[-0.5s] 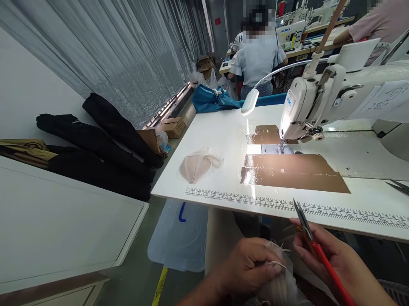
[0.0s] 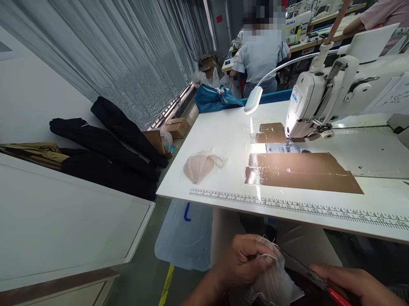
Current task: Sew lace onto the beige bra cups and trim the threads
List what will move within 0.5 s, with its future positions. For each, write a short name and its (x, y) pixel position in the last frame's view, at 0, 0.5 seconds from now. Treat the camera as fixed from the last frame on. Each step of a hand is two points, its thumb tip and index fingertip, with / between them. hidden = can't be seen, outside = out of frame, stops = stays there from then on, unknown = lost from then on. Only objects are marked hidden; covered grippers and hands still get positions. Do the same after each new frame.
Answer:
red-handled scissors: (317, 264) (307, 278)
left hand: (275, 263)/(283, 265) (277, 272)/(287, 271)

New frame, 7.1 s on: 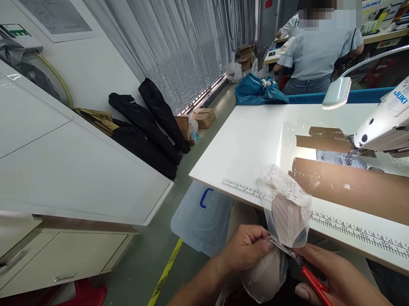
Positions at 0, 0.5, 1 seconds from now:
red-handled scissors: (305, 269) (306, 267) (331, 260)
sheer beige lace cup piece: (265, 275) (266, 273) (269, 262)
left hand: (276, 244)/(277, 251) (277, 241)/(279, 248) (283, 234)/(286, 239)
right hand: (295, 284)/(278, 250) (295, 275)/(282, 257) (308, 261)/(305, 237)

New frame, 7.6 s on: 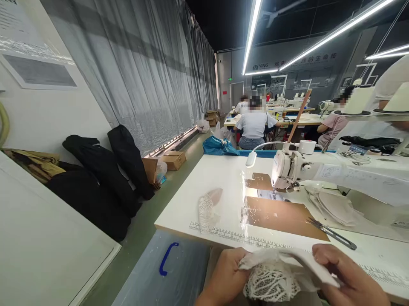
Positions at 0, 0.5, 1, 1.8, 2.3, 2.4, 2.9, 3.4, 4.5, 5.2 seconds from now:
beige bra cup with white lace: (278, 274) (294, 289) (290, 247) (281, 211) (288, 222) (288, 223) (285, 226) (285, 223) (263, 197) (266, 194)
left hand: (263, 265)/(263, 277) outside/(287, 271) (276, 248)/(280, 251) (277, 242)/(273, 246) (288, 237)/(285, 232) (289, 237)/(285, 237) (284, 224)/(278, 232) (283, 218)/(279, 231) (280, 214)/(277, 216) (272, 199)/(276, 199)
right hand: (307, 268)/(307, 263) (292, 305)/(293, 299) (301, 237)/(290, 252) (288, 211)/(285, 215) (291, 230)/(287, 237) (291, 225)/(290, 239) (281, 224)/(285, 239) (280, 221)/(285, 233) (283, 209)/(279, 216) (290, 208)/(274, 201)

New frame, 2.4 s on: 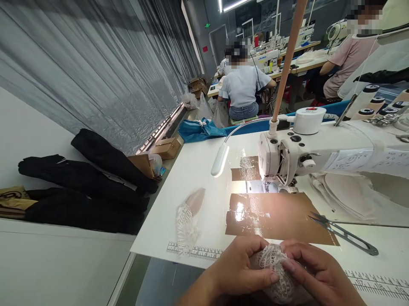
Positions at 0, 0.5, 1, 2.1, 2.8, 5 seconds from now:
beige bra cup with white lace: (277, 272) (274, 276) (274, 274) (249, 203) (253, 197) (223, 199)
left hand: (280, 282)/(277, 267) (274, 259)/(267, 260) (272, 251)/(270, 258) (272, 217)/(269, 219) (262, 197)/(268, 194) (231, 212)/(233, 205)
right hand: (284, 261)/(284, 276) (271, 253)/(277, 269) (269, 250)/(277, 260) (277, 210)/(272, 217) (285, 205)/(266, 196) unknown

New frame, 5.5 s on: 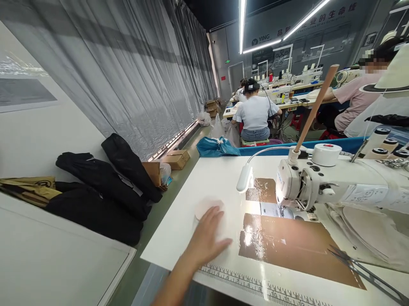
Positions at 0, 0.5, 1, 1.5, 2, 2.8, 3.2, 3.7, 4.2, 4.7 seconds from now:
beige bra cup with white lace: hidden (287, 275) (285, 293) (277, 289) (286, 294) (288, 288) (289, 285) (261, 213) (275, 224) (274, 216)
left hand: (232, 243)/(228, 215) (261, 268)/(270, 270) (272, 287)/(275, 277) (252, 255)/(263, 278) (285, 305)/(279, 284) (293, 284)/(289, 282) (288, 262)/(278, 271) (263, 218)/(265, 227) (283, 231)/(283, 239) (279, 221)/(283, 217)

